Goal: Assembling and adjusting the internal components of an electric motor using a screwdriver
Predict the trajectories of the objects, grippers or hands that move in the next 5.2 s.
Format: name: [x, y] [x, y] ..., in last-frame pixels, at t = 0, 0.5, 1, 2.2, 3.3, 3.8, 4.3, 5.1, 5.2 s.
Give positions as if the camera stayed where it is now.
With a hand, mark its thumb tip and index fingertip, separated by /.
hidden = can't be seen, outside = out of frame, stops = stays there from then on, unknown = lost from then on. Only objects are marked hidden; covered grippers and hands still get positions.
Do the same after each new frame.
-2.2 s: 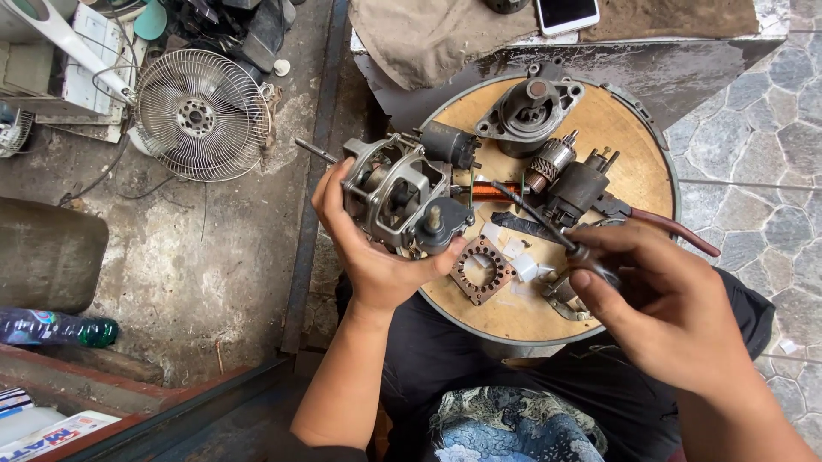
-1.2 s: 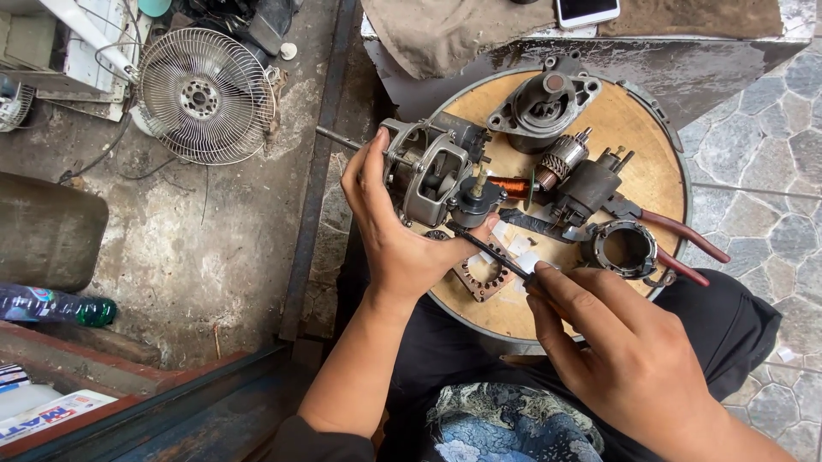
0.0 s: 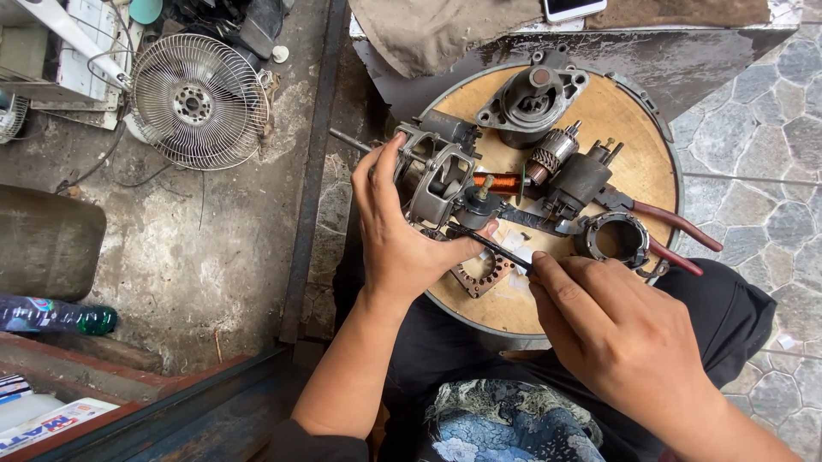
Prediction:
silver fan motor with shaft and gearbox: [437, 180] [451, 194] [452, 198] [431, 190] [419, 197] [440, 198] [468, 206] [447, 245] [442, 248]
brown-handled screwdriver: [532, 268] [541, 277] [536, 284] [529, 278] [526, 281] [516, 227] [534, 198] [459, 289] [454, 264]
left hand: [492, 225]/[396, 140] [502, 238]/[417, 147] [508, 246]/[416, 150] [495, 229]/[394, 154] [483, 227]/[366, 165] [458, 269]/[396, 167] [414, 265]/[412, 160] [472, 309]/[454, 182] [459, 297]/[446, 180]
right hand: [540, 285]/[542, 260] [550, 296]/[553, 263] [537, 301]/[547, 269] [528, 299]/[541, 283] [533, 288]/[548, 273] [484, 255]/[488, 197] [514, 231]/[488, 176] [480, 306]/[439, 268] [470, 295]/[441, 249]

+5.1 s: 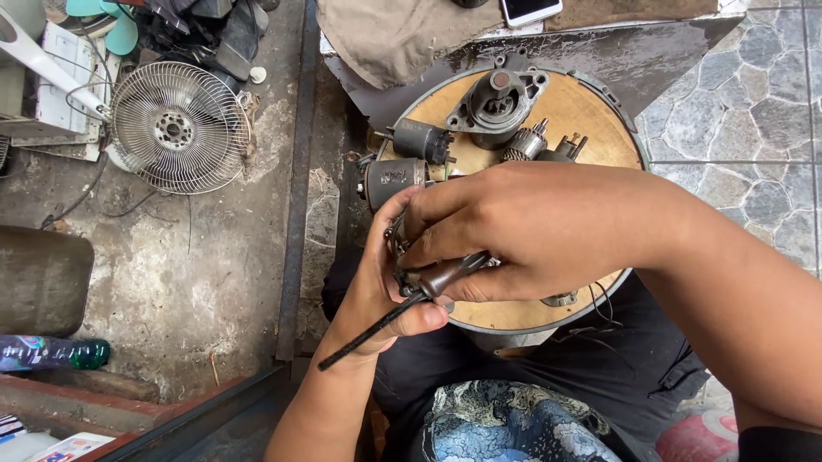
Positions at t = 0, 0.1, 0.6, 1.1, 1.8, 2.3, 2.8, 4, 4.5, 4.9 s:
silver fan motor with shaft and gearbox: [414, 250] [406, 253] [369, 220] [386, 225] [395, 218] [384, 226] [390, 226] [409, 220] [438, 235] [433, 229]
brown-handled screwdriver: [425, 291] [417, 267] [514, 277] [523, 305] [513, 294] [507, 299] [521, 265] [501, 239] [506, 213] [503, 204]
left hand: [440, 310]/[421, 190] [426, 299]/[411, 189] [376, 270]/[364, 211] [429, 279]/[319, 202] [447, 266]/[328, 205] [431, 272]/[345, 251] [415, 299]/[335, 205] [413, 298]/[364, 197] [422, 299]/[394, 159] [428, 278]/[410, 179]
right hand: [445, 306]/[406, 273] [433, 296]/[404, 255] [524, 309]/[517, 269] [538, 317]/[520, 313] [525, 310]/[508, 300] [511, 312]/[522, 291] [498, 272]/[520, 270] [464, 302]/[471, 201] [487, 296]/[469, 196] [484, 282]/[473, 177]

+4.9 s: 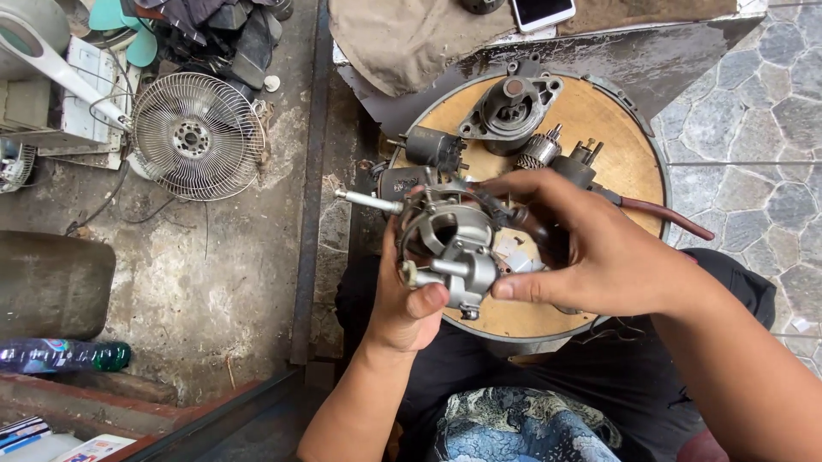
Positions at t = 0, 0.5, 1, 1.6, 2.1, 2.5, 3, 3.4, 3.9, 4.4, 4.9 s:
silver fan motor with shaft and gearbox: [447, 241] [381, 229] [390, 231] [388, 229] [389, 230] [391, 235] [422, 259] [423, 267] [429, 255] [371, 234] [393, 228]
brown-handled screwdriver: [518, 216] [521, 282] [525, 289] [524, 272] [520, 275] [518, 274] [524, 256] [485, 263] [517, 237] [551, 248] [532, 271]
left hand: [443, 292]/[423, 191] [437, 266]/[314, 215] [449, 276]/[330, 215] [444, 267]/[333, 206] [441, 268]/[332, 208] [442, 268]/[332, 211] [487, 301]/[371, 253] [482, 286]/[379, 275] [488, 292]/[369, 244] [414, 274]/[307, 216] [437, 267]/[332, 203]
right hand: [500, 296]/[486, 188] [537, 303]/[523, 274] [543, 300]/[521, 277] [527, 284]/[541, 262] [527, 287]/[533, 266] [520, 292]/[529, 269] [484, 271]/[486, 253] [472, 278]/[476, 265] [487, 274]/[492, 236] [561, 274]/[552, 240] [561, 296]/[549, 271]

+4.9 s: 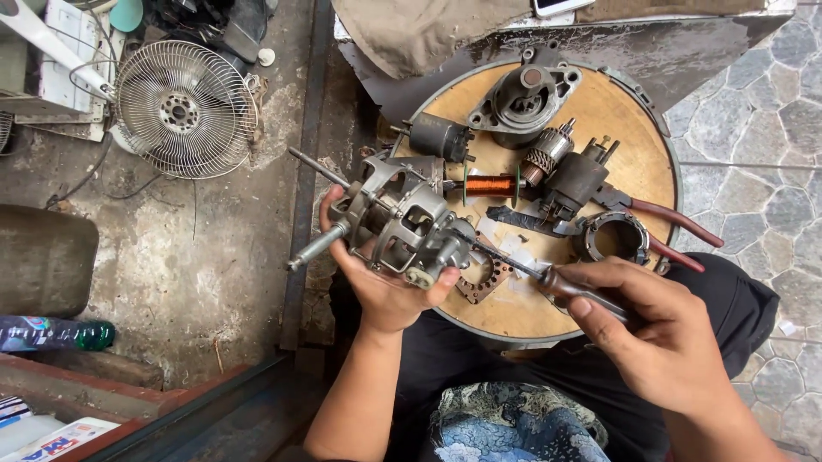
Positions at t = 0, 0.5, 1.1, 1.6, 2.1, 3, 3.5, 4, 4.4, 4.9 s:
left hand: [446, 269]/[336, 195] [453, 269]/[343, 193] [455, 265]/[350, 191] [454, 265]/[344, 192] [460, 272]/[348, 198] [460, 280]/[353, 206] [459, 277]/[353, 206] [458, 279]/[355, 207] [456, 274]/[351, 206] [456, 273]/[348, 204]
right hand: [576, 306]/[564, 278] [562, 307]/[555, 280] [557, 304]/[553, 281] [537, 297]/[548, 281] [544, 306]/[567, 285] [542, 312]/[564, 278] [529, 311]/[557, 281] [548, 308]/[554, 296] [535, 308]/[554, 284] [527, 315]/[551, 293]

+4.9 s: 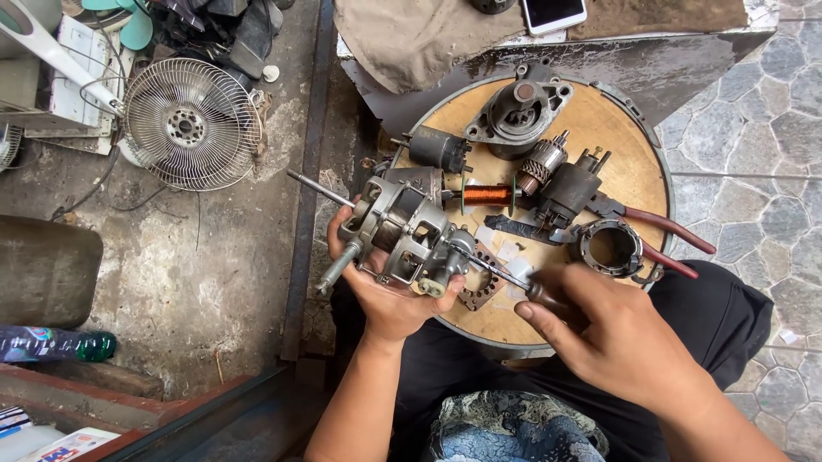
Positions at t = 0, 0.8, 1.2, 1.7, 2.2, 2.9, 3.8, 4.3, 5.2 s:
silver fan motor with shaft and gearbox: [402, 236] [402, 238] [403, 241] [426, 254] [440, 249] [445, 247] [445, 242] [447, 241] [409, 240]
brown-handled screwdriver: [532, 290] [533, 291] [533, 289] [517, 270] [509, 248] [508, 243] [509, 225] [506, 225] [574, 186]
left hand: [453, 276]/[349, 209] [451, 276]/[345, 215] [452, 278]/[345, 216] [482, 297]/[377, 234] [494, 281]/[390, 234] [502, 271]/[403, 236] [502, 279]/[408, 236] [497, 278]/[406, 232] [455, 286]/[346, 212]
right hand: [522, 318]/[546, 296] [527, 318]/[546, 281] [530, 310]/[547, 279] [485, 276]/[493, 258] [494, 260]/[500, 247] [505, 257]/[501, 242] [496, 248]/[514, 244] [501, 244]/[525, 251] [549, 215]/[552, 206]

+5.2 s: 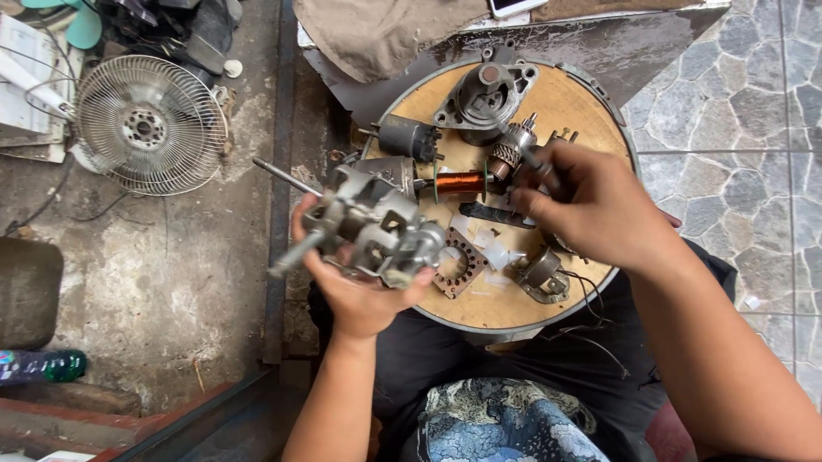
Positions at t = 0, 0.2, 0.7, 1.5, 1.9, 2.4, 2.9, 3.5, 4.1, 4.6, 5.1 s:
silver fan motor with shaft and gearbox: [376, 231] [350, 233] [353, 239] [396, 214] [427, 200] [411, 204] [381, 199] [365, 195] [378, 198] [372, 200] [363, 194]
brown-handled screwdriver: [539, 167] [508, 200] [483, 216] [472, 254] [510, 206] [500, 219] [525, 223] [486, 270] [486, 280] [497, 281] [514, 252]
left hand: [426, 275]/[308, 206] [385, 278]/[293, 204] [410, 286]/[296, 208] [413, 269]/[337, 180] [391, 247]/[374, 178] [412, 258]/[360, 173] [352, 243]/[351, 182] [292, 226]/[350, 173] [335, 243]/[373, 179] [340, 235]/[378, 181] [328, 231]/[361, 180]
right hand: [517, 198]/[520, 189] [506, 212]/[506, 204] [502, 231]/[505, 224] [435, 279]/[441, 191] [469, 244]/[473, 162] [452, 257]/[466, 174] [488, 250]/[498, 199] [502, 307]/[478, 249] [500, 306]/[488, 272] [512, 310]/[506, 272] [517, 280]/[505, 239]

